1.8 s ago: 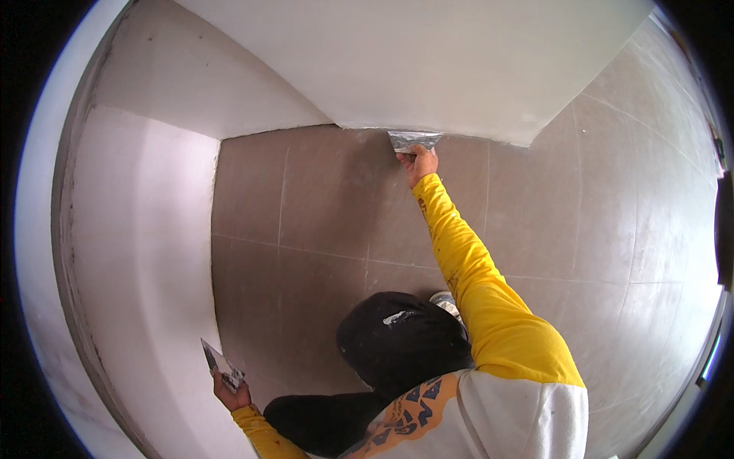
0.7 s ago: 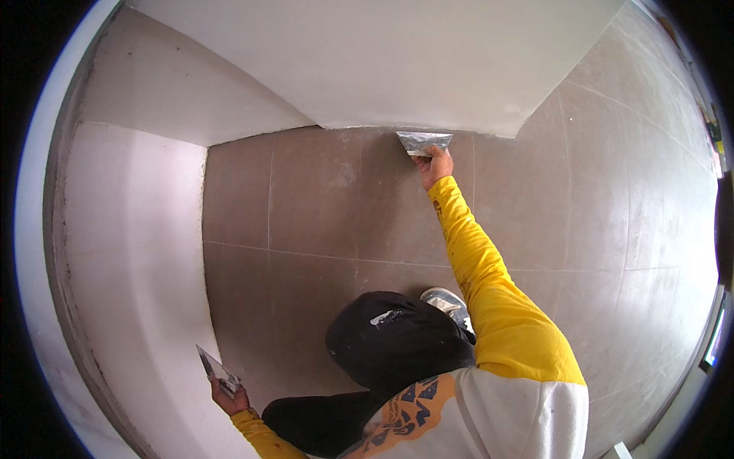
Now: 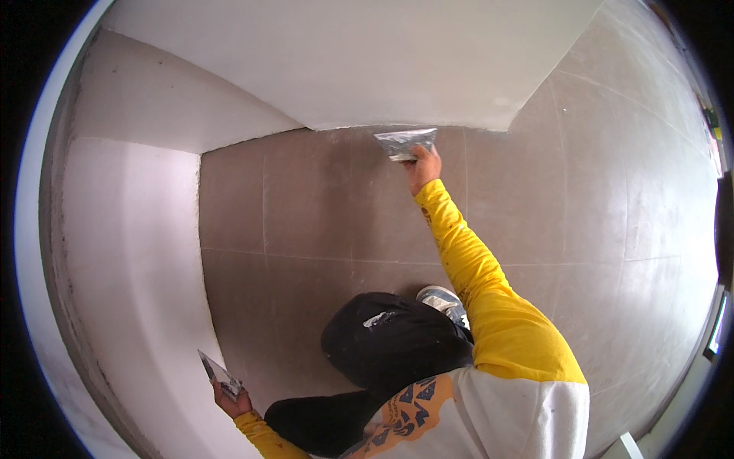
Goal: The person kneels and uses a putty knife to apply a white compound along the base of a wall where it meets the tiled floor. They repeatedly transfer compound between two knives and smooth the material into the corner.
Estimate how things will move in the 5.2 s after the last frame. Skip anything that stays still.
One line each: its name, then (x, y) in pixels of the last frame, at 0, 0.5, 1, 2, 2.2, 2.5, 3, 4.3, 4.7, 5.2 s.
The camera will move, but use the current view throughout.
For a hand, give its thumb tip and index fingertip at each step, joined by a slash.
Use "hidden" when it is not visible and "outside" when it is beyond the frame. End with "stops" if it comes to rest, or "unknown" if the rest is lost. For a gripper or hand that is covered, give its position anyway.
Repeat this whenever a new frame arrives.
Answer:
metal putty scraper blade: (406, 143) (443, 133) (442, 122) (447, 123) (442, 120) (410, 119) (453, 132) (254, 315) (258, 314) (320, 191)
metal putty scraper blade with compound: (219, 376) (221, 376) (221, 375) (221, 375) (220, 375) (221, 374) (222, 374) (235, 364) (246, 356) (222, 370)
left hand: (216, 382)/(214, 373) (217, 381)/(215, 373) (218, 381)/(215, 372) (218, 381)/(216, 373) (218, 380)/(216, 372) (218, 381)/(216, 373) (225, 382)/(217, 373) (216, 368)/(208, 345) (219, 353)/(219, 328) (213, 375)/(214, 366)
right hand: (417, 147)/(416, 137) (451, 134)/(450, 131) (440, 114)/(446, 114) (444, 115)/(445, 115) (443, 111)/(446, 112) (412, 130)/(415, 118) (459, 134)/(463, 126) (321, 299)/(265, 346) (317, 314)/(273, 346) (339, 192)/(324, 184)

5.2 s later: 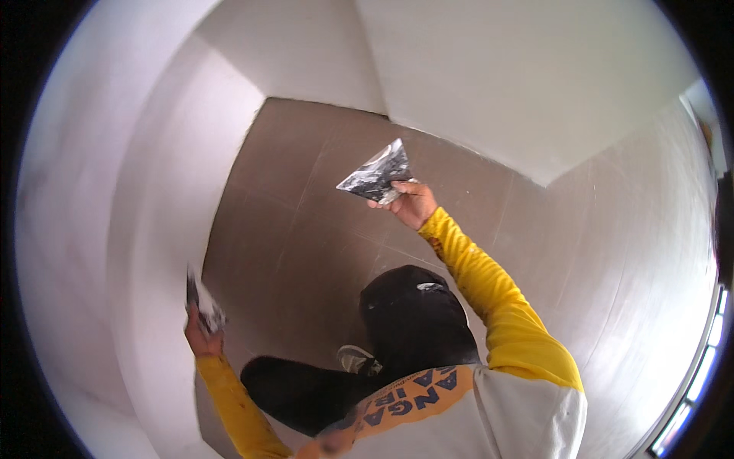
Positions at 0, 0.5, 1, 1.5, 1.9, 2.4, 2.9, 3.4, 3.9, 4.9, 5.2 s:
metal putty scraper blade: (378, 176) (394, 163) (394, 156) (369, 159) (391, 156) (366, 151) (403, 161) (369, 160) (374, 148) (378, 144) (369, 157)
right hand: (395, 183)/(383, 171) (391, 172)/(393, 167) (391, 155)/(395, 150) (362, 163)/(367, 159) (384, 157)/(388, 153) (358, 158)/(367, 149) (398, 159)/(401, 155) (363, 163)/(365, 161) (368, 146)/(370, 144) (371, 143)/(379, 141) (362, 160)/(369, 156)

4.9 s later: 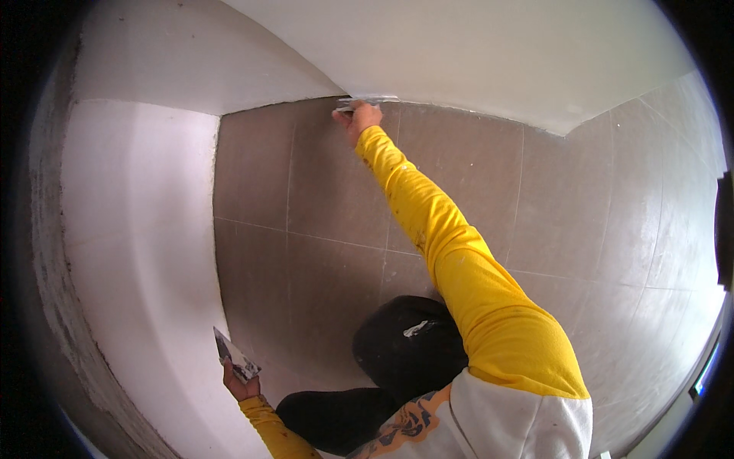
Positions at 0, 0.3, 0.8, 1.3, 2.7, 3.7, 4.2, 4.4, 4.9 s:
metal putty scraper blade: (360, 104) (355, 123) (352, 117) (346, 99) (386, 109) (311, 233) (266, 335) (250, 349) (245, 362)
metal putty scraper blade with compound: (235, 357) (236, 356) (234, 357) (235, 359) (232, 358) (239, 336) (245, 370) (245, 376) (247, 380)
left hand: (227, 361)/(227, 350) (227, 362)/(226, 350) (228, 362)/(226, 350) (228, 363)/(226, 350) (226, 366)/(225, 353) (224, 348)/(223, 329) (227, 378)/(226, 356) (225, 382)/(221, 361) (225, 382)/(221, 361)
right hand: (351, 106)/(359, 101) (349, 130)/(355, 122) (350, 125)/(355, 116) (337, 101)/(344, 97) (384, 115)/(379, 113) (346, 253)/(313, 228) (311, 334)/(256, 352) (298, 336)/(249, 370) (288, 354)/(253, 381)

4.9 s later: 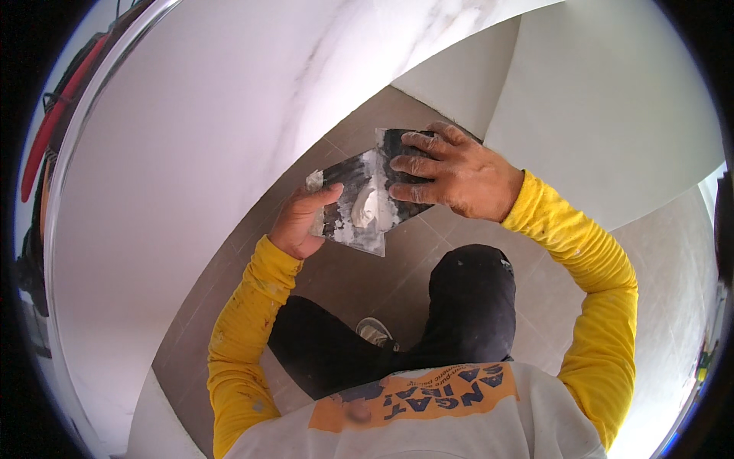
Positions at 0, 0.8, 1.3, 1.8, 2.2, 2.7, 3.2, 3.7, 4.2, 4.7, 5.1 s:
metal putty scraper blade: (408, 174) (405, 154) (430, 188) (462, 156) (464, 146) (467, 134) (470, 142) (466, 145) (469, 137) (466, 146) (464, 134)
metal putty scraper blade with compound: (352, 203) (328, 177) (278, 186) (236, 233) (245, 221) (241, 223) (240, 222) (240, 221) stops
left hand: (336, 186)/(347, 174) (310, 168)/(319, 148) (258, 184)/(268, 174) (229, 233)/(231, 230) (238, 218)/(238, 217) (234, 225)/(236, 218) (233, 224)/(235, 218) (234, 225)/(237, 218) (237, 219)/(240, 217) stops
right hand: (442, 194)/(398, 190) (445, 169)/(400, 160) (446, 201)/(430, 191) (463, 158)/(463, 157) (464, 144)/(465, 145) (465, 131)/(470, 133) (469, 137)/(476, 140) (460, 142)/(468, 147) (469, 134)/(474, 137) (461, 141)/(470, 144) (461, 140)/(473, 141)

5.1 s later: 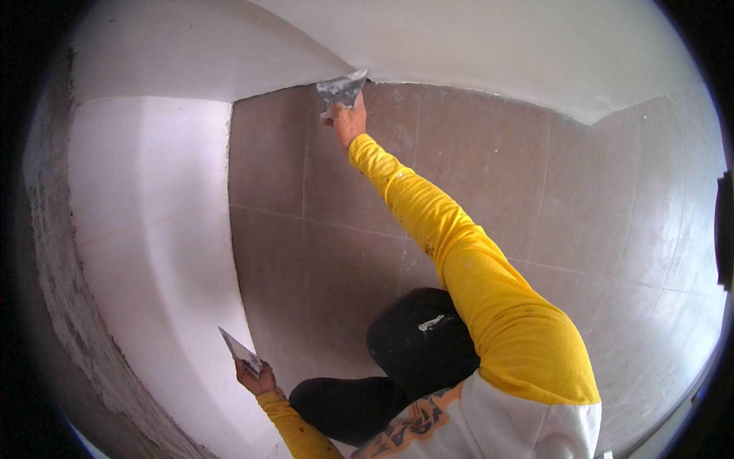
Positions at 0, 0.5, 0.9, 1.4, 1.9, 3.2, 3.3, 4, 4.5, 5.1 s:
metal putty scraper blade: (341, 92) (356, 87) (359, 98) (350, 82) (370, 95) (314, 281) (298, 292) (260, 351) (228, 308) (353, 135)
metal putty scraper blade with compound: (241, 352) (240, 353) (240, 352) (241, 352) (240, 352) (262, 353) (256, 357) (231, 342) (233, 349) (245, 322)
left hand: (237, 358)/(237, 354) (238, 359)/(236, 354) (236, 359)/(236, 353) (236, 358)/(237, 354) (236, 359)/(236, 353) (236, 361)/(236, 343) (238, 364)/(236, 344) (217, 351)/(216, 334) (219, 356)/(211, 334) (236, 334)/(232, 320)
right hand: (341, 104)/(358, 87) (349, 86)/(363, 76) (351, 102)/(363, 92) (339, 77)/(353, 77) (361, 96)/(373, 86) (364, 298)/(313, 303) (348, 289)/(293, 301) (302, 349)/(258, 366) (274, 305)/(233, 327) (357, 139)/(357, 129)

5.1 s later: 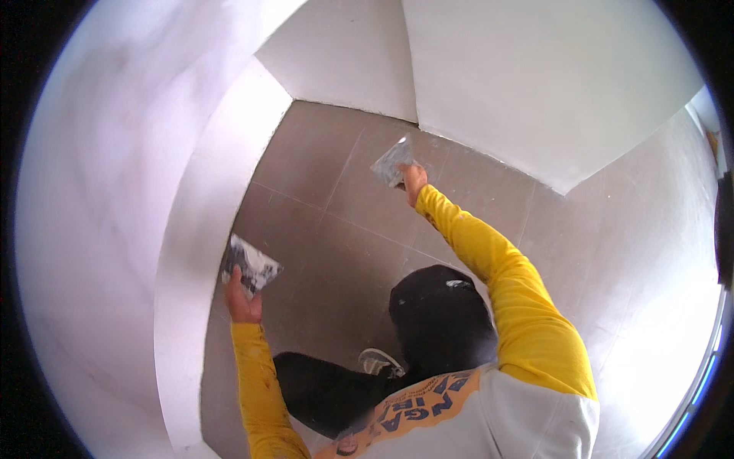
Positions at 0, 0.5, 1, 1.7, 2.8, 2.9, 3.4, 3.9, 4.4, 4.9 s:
metal putty scraper blade: (395, 162) (403, 117) (402, 111) (393, 108) (407, 126) (404, 119) (314, 189) (369, 260) (394, 265) (392, 274)
metal putty scraper blade with compound: (250, 266) (238, 287) (241, 280) (241, 280) (241, 283) (242, 281) (260, 267) (249, 265) (243, 266) (247, 275)
left hand: (239, 272)/(236, 261) (227, 287)/(226, 280) (230, 281)/(230, 273) (231, 281)/(229, 272) (229, 282)/(229, 273) (230, 281)/(230, 273) (245, 271)/(247, 259) (234, 269)/(236, 254) (225, 273)/(230, 254) (222, 279)/(226, 258)
right hand: (398, 165)/(397, 160) (401, 106)/(401, 109) (382, 100)/(384, 103) (383, 108)/(397, 103) (405, 120)/(406, 120) (402, 114)/(401, 113) (337, 211)/(315, 187) (397, 255)/(375, 255) (414, 248)/(397, 254) (414, 252)/(393, 260)

